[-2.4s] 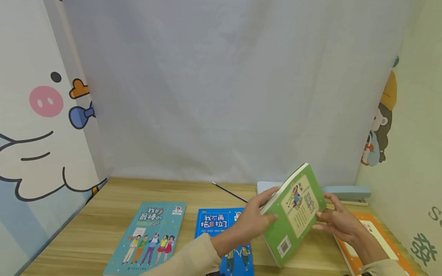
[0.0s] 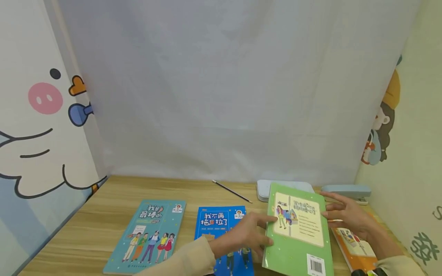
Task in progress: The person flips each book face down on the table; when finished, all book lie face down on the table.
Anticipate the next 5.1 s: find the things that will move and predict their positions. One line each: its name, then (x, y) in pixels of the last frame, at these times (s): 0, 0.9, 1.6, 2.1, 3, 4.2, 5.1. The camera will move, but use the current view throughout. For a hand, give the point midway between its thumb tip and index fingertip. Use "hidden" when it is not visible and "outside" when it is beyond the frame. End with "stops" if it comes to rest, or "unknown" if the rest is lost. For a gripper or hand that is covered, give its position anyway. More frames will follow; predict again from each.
green book: (297, 228) (298, 237) stops
left hand: (269, 227) (273, 242) (273, 243) (274, 242) (272, 238) (229, 234) (224, 259)
right hand: (311, 199) (306, 208) (304, 210) (306, 211) (306, 204) (262, 195) (238, 200)

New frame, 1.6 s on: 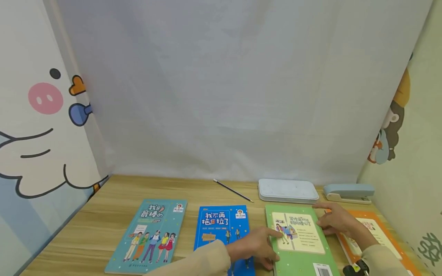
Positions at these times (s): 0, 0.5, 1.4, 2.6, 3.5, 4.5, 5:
left hand: (274, 243) (275, 242) (273, 238) (230, 234) (225, 260) stops
right hand: (306, 210) (309, 210) (309, 204) (264, 194) (239, 200) (234, 199) (237, 194)

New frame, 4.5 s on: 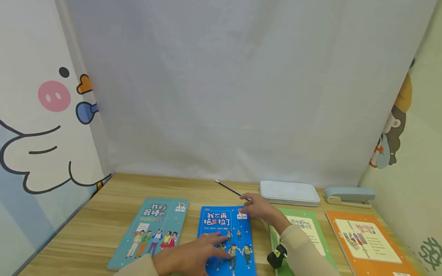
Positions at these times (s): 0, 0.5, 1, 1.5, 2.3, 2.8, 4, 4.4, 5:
bright blue book: (225, 240) (225, 240) (225, 239) (225, 239) (226, 238) (226, 236) (227, 229) (227, 224) (229, 217)
right hand: (236, 201) (238, 196) (239, 199) (238, 205) (238, 207) (239, 203) (244, 190) (246, 185) (250, 179)

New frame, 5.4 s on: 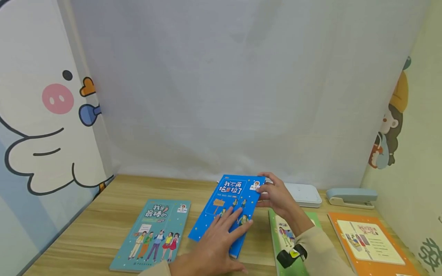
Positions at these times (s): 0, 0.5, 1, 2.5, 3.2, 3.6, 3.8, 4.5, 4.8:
bright blue book: (229, 212) (230, 211) (232, 206) (235, 201) (235, 197) stops
left hand: (248, 237) (244, 228) (238, 218) (222, 201) (220, 192) (216, 186) (214, 185) stops
right hand: (252, 179) (252, 178) (254, 178) (252, 174) (259, 171) (259, 174) (257, 176) (253, 181) (253, 182)

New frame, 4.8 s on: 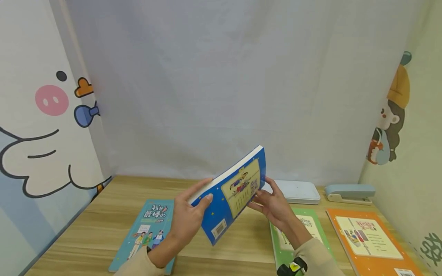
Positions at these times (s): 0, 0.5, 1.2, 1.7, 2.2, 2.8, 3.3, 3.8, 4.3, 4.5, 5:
bright blue book: (232, 195) (233, 195) (233, 197) (233, 202) (231, 205) (230, 207) (231, 213) (230, 222) (230, 229) (230, 232) (229, 238)
left hand: (210, 184) (212, 185) (217, 185) (223, 191) (215, 193) (213, 193) (213, 199) (212, 213) (213, 222) (212, 224) (210, 234)
right hand: (252, 181) (254, 185) (255, 186) (255, 188) (257, 188) (257, 186) (257, 188) (255, 191) (252, 197) (251, 199) (246, 205)

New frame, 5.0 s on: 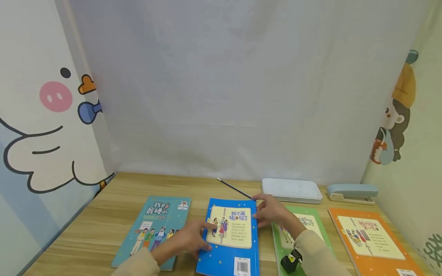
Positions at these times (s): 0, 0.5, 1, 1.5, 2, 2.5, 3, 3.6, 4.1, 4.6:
left hand: (212, 232) (212, 233) (213, 235) (213, 235) (201, 219) (185, 213) (171, 223) (164, 235) (160, 244) (160, 245)
right hand: (248, 203) (248, 206) (249, 208) (250, 207) (248, 201) (233, 197) (216, 194) (203, 192) (192, 193) (185, 194)

